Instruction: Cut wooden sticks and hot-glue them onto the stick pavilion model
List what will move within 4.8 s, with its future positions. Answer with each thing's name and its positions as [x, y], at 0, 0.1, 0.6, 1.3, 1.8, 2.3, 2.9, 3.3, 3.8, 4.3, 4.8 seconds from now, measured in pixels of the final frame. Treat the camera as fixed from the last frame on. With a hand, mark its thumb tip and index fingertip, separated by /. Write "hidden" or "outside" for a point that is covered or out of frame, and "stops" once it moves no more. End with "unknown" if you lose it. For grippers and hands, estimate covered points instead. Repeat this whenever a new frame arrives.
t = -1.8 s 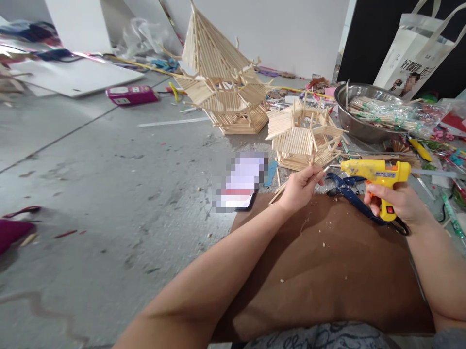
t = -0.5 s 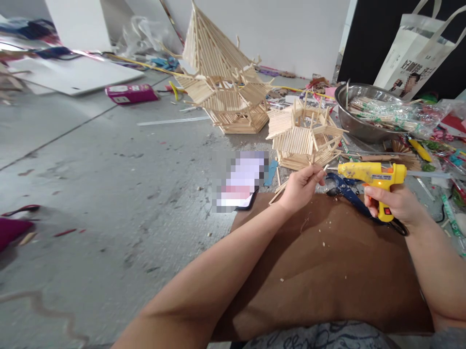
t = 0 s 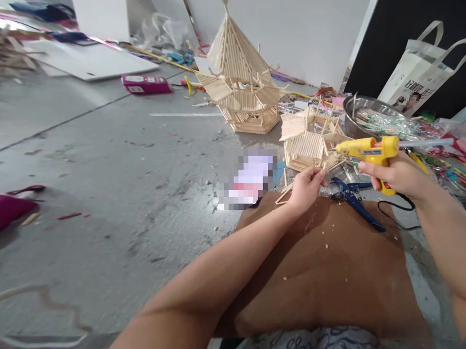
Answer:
yellow hot glue gun: [368, 156] [365, 149] [358, 148] [358, 147] [358, 148] [366, 144] [388, 166] [378, 163] [361, 158] stops
short wooden stick: [324, 167] [324, 166] [323, 165] [323, 165] [323, 164] [323, 163] [327, 157] stops
left hand: [326, 171]/[325, 180] [326, 171]/[325, 179] [326, 170]/[325, 179] [326, 171]/[324, 179] [325, 170]/[323, 180] [325, 168]/[325, 177] [325, 159]/[323, 166] stops

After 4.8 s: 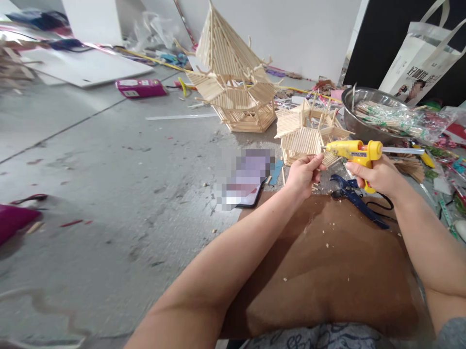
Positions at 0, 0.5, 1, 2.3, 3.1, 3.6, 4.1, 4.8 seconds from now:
yellow hot glue gun: [360, 154] [357, 151] [357, 150] [394, 161] [429, 160] [425, 162] [432, 165] [425, 156]
left hand: [323, 154]/[320, 161] [322, 153]/[320, 162] [322, 153]/[320, 160] [325, 163]/[321, 167] [292, 188]/[296, 191] [300, 200]/[301, 202] [337, 207]/[337, 212] [390, 199]/[388, 203]
right hand: [345, 166]/[355, 176] [344, 163]/[354, 174] [343, 162]/[349, 170] [378, 170]/[379, 173] [425, 168]/[411, 163] [424, 159]/[415, 163] [437, 163]/[425, 170] [430, 158]/[415, 164]

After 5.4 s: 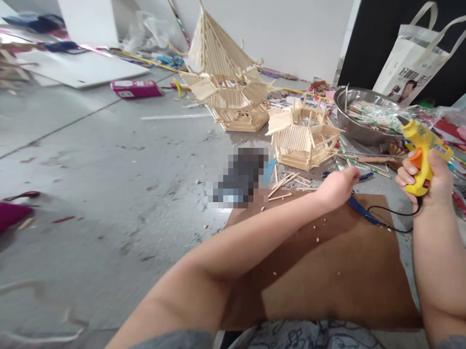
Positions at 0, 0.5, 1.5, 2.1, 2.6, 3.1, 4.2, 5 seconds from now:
yellow hot glue gun: [423, 148] [416, 151] [404, 154] [398, 155] [397, 156] [396, 156] stops
short wooden stick: hidden [320, 159] [314, 150] stops
left hand: [355, 181]/[360, 179] [318, 162]/[319, 169] [313, 152]/[314, 158] stops
right hand: [432, 153]/[412, 158] [422, 155]/[405, 160] [409, 158]/[395, 163] [404, 159]/[391, 164] [402, 160]/[389, 165] [401, 160]/[388, 166] [398, 160]/[387, 167] [397, 161]/[386, 167]

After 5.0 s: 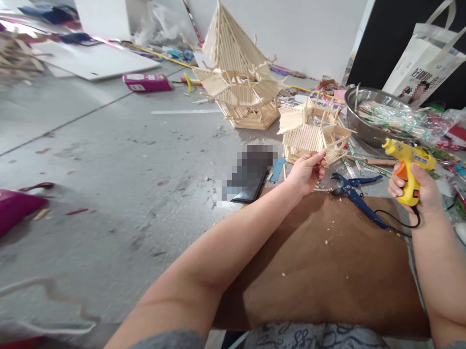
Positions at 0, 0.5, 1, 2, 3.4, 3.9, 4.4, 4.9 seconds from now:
yellow hot glue gun: [408, 161] [393, 165] [370, 177] [393, 175] [388, 176] [375, 165] [357, 159] [351, 157]
short wooden stick: [325, 150] [348, 185] [353, 196] [336, 167] [337, 167] [330, 169] stops
left hand: [325, 152]/[322, 158] [350, 189]/[343, 192] [358, 200]/[349, 203] [337, 170]/[335, 177] [337, 170]/[335, 180] [330, 173]/[332, 179] stops
right hand: [412, 165]/[399, 171] [394, 169]/[381, 173] [372, 182]/[359, 186] [388, 182]/[381, 188] [377, 182]/[377, 192] [361, 171]/[365, 180] [342, 167]/[351, 171] [340, 168]/[344, 171]

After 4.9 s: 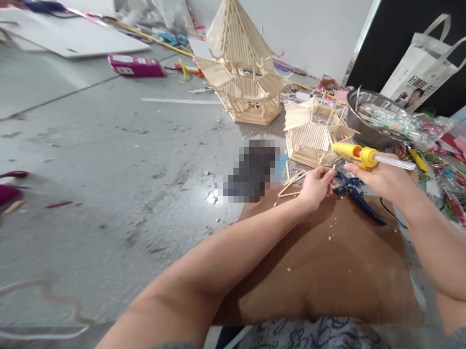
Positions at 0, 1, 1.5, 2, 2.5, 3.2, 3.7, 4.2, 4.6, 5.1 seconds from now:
yellow hot glue gun: [357, 156] [377, 150] [384, 161] [369, 163] [365, 161] [368, 161] [372, 162] [371, 162] [368, 162] [362, 162]
short wooden stick: [333, 167] [332, 162] [331, 151] stops
left hand: [334, 171]/[334, 179] [333, 165]/[332, 173] [329, 153]/[330, 160] [328, 150]/[330, 158] [329, 148]/[331, 157] [329, 149]/[328, 158] [328, 150]/[330, 156] [329, 153]/[327, 156] stops
right hand: [347, 166]/[349, 169] [359, 159]/[368, 170] [374, 170]/[371, 174] [358, 171]/[361, 178] [351, 168]/[359, 180] [354, 168]/[360, 178] [361, 168]/[360, 174] [360, 169]/[361, 175] [354, 170]/[361, 182] [349, 169]/[354, 179]

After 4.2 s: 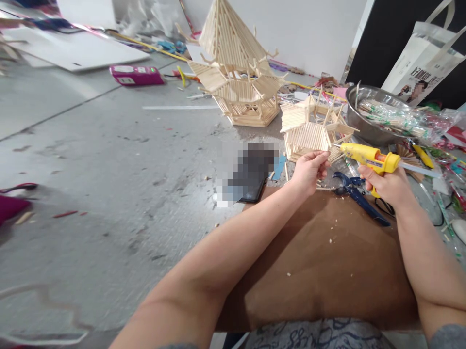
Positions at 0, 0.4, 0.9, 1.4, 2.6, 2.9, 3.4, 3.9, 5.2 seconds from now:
yellow hot glue gun: [372, 161] [368, 161] [362, 161] [361, 160] [358, 148] [356, 148] [424, 164] [425, 198] [422, 200]
small stick pavilion model: [315, 133] [315, 133] [315, 133] [315, 133] [315, 133] [315, 133] [315, 133] [315, 133] [317, 142]
left hand: [328, 153]/[326, 156] [329, 154]/[326, 157] [329, 153]/[327, 157] [329, 153]/[326, 157] [327, 155]/[329, 157] [326, 155]/[328, 156] [331, 170]/[332, 169] [312, 175]/[313, 171] [300, 166]/[303, 162]
right hand: [360, 169]/[362, 175] [354, 169]/[362, 181] [348, 169]/[355, 179] [348, 168]/[350, 170] [346, 154]/[353, 167] [346, 157]/[352, 167] [414, 161]/[410, 166] [425, 187]/[420, 200] [335, 161]/[332, 159]

